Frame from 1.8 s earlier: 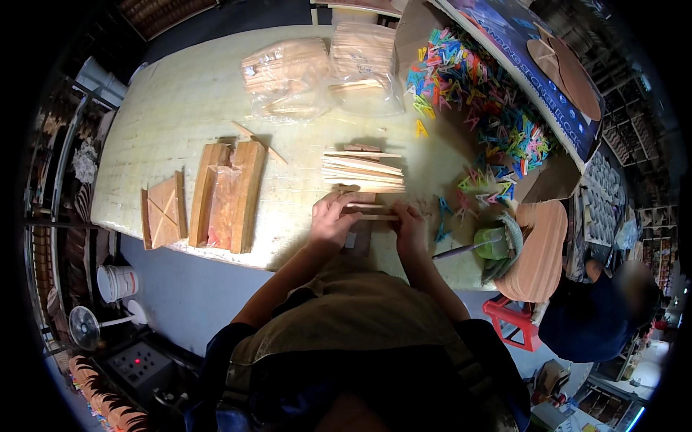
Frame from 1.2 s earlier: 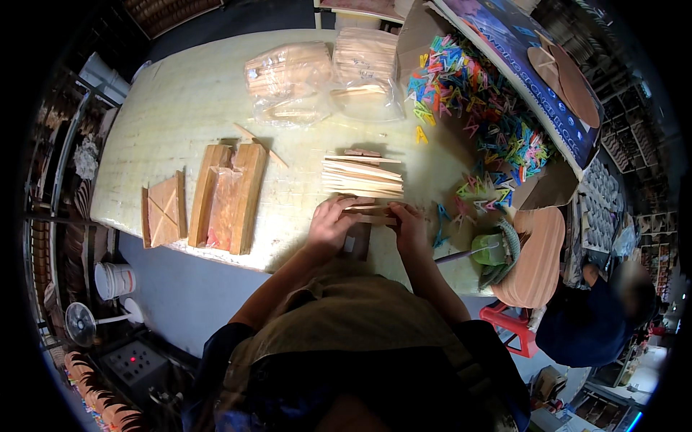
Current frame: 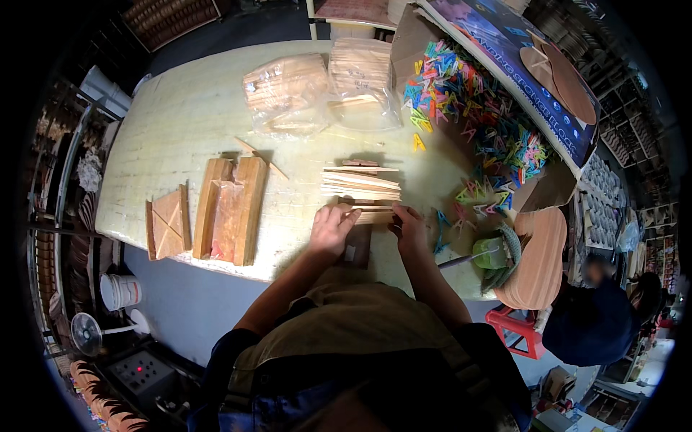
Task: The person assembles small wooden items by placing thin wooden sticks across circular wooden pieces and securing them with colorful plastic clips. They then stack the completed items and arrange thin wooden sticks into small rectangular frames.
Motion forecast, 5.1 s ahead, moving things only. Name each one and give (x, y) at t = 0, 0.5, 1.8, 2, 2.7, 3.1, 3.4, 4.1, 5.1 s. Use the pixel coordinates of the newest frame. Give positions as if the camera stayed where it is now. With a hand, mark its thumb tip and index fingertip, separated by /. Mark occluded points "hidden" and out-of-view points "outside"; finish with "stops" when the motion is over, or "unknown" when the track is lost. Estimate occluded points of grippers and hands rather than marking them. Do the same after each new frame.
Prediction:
bundle of short wooden sticks: (369, 217) (368, 222) (367, 220) (367, 224) (370, 223) (369, 223) (369, 224) (367, 225) (354, 240)
left hand: (350, 224)/(358, 210) (348, 232)/(359, 216) (346, 229)/(361, 214) (346, 233)/(359, 216) (345, 232)/(360, 215) (345, 233)/(360, 215) (345, 234)/(360, 216) (348, 237)/(361, 216) (305, 214)/(308, 195)
right hand: (397, 205)/(395, 209) (395, 199)/(392, 203) (386, 202)/(385, 209) (390, 209)/(385, 215) (395, 226)/(388, 217) (396, 222)/(390, 215) (394, 219)/(389, 214) (391, 215)/(389, 214) (400, 217)/(401, 202)

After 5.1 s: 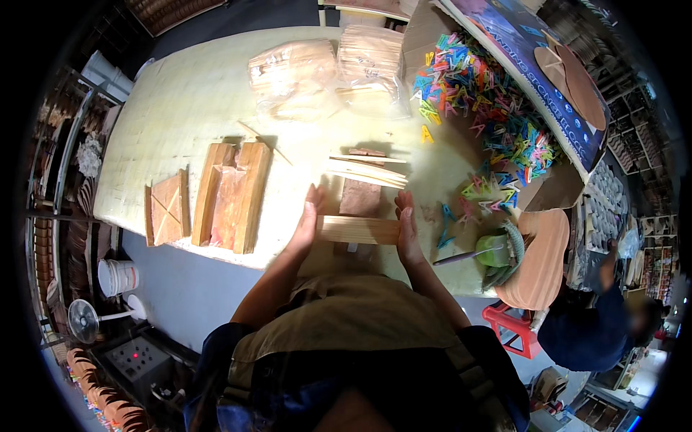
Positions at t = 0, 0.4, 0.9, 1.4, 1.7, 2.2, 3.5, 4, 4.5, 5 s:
bundle of short wooden sticks: (367, 172) (370, 175) (375, 193) (374, 197) (374, 199) (373, 200) (374, 191) (375, 192) stops
left hand: (309, 202)/(312, 183) (352, 198)/(360, 185) (353, 197)/(359, 193) (353, 202)/(357, 201) (352, 203)/(360, 200) (355, 204)/(360, 199) (352, 198)/(364, 191) stops
right hand: (405, 209)/(407, 194) (396, 185)/(393, 189) (394, 193)/(391, 200) (395, 191)/(393, 197) (395, 193)/(392, 194) (393, 199)/(389, 200) (403, 183)/(393, 187) (400, 185)/(397, 186) (396, 189)/(391, 197) (391, 194)/(388, 198)

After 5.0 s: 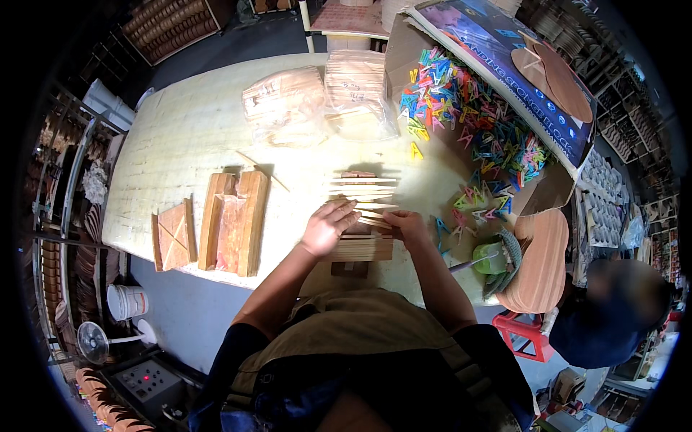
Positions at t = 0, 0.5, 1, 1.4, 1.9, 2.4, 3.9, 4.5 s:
right hand: (384, 213)/(382, 217) (391, 200)/(385, 207) (388, 195)/(384, 199) (388, 194)/(386, 194) (390, 187)/(387, 189) (386, 194)/(384, 189) (392, 202)/(385, 195) (390, 178)/(390, 175)

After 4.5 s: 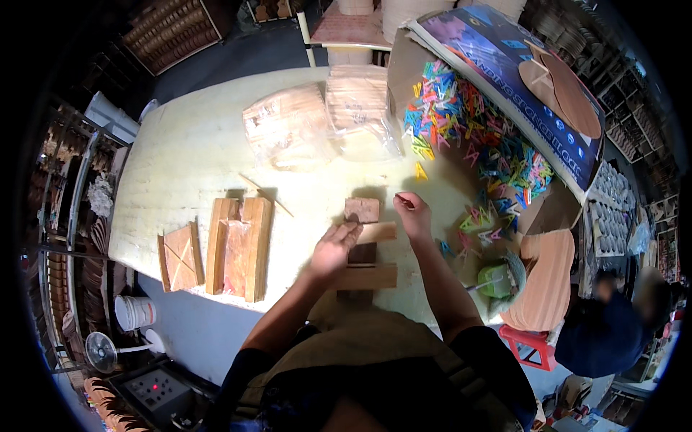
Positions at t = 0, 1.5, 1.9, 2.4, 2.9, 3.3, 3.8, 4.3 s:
single thin wooden stick: hidden (360, 137) (361, 151) (371, 213) hidden hidden hidden hidden
left hand: (351, 241)/(361, 227) (354, 241)/(361, 224) (355, 243)/(362, 225) (356, 233)/(363, 216) (346, 224)/(331, 194) (313, 203)/(321, 195) (356, 292)/(353, 260) (343, 283)/(352, 251)
right hand: (395, 202)/(395, 198) (362, 150)/(362, 144) (377, 159)/(380, 161) (384, 209)/(391, 210) (380, 229)/(392, 196) (412, 203)/(405, 194) (393, 281)/(405, 253) (362, 281)/(364, 265)

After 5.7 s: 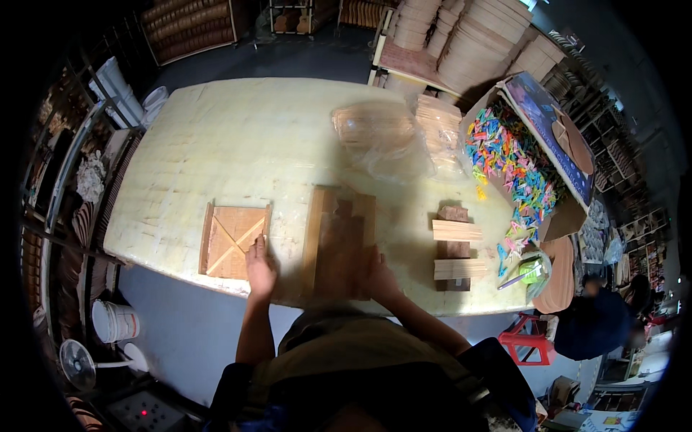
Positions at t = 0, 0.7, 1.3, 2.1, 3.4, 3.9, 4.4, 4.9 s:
bunch of long wooden sticks: hidden (369, 125) (368, 136) (356, 194) (340, 236) stops
wooden holder with two side rails: (341, 244) (332, 244) (333, 232) (339, 244) (340, 251) stops
left hand: (267, 260)/(260, 235) (312, 262)/(295, 244) (315, 252)/(306, 239) (322, 257)/(304, 241) (330, 267)/(334, 257) (334, 270)/(337, 262) (332, 272)/(333, 268) (328, 273)/(331, 269)
right hand: (355, 274)/(377, 249) (365, 146)/(358, 143) (380, 142)/(378, 127) (387, 211)/(387, 201) (385, 262)/(380, 263) (384, 264)/(379, 274) (388, 257)/(382, 267) (387, 258)/(383, 259)

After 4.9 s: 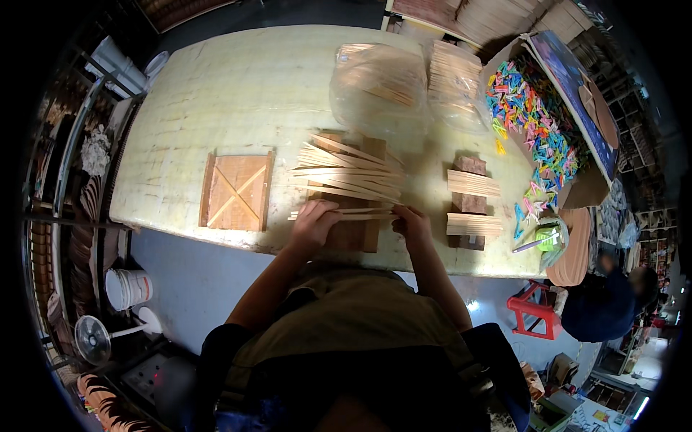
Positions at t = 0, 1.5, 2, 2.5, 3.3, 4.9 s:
left hand: (333, 222)/(337, 217) (334, 220)/(342, 209) (332, 218)/(341, 206) (334, 219)/(341, 207) (333, 217)/(342, 201) (334, 218)/(342, 200)
right hand: (398, 208)/(394, 209) (398, 192)/(391, 198) (398, 198)/(394, 203) (397, 191)/(393, 194) (394, 195)/(393, 200) (398, 190)/(394, 192)

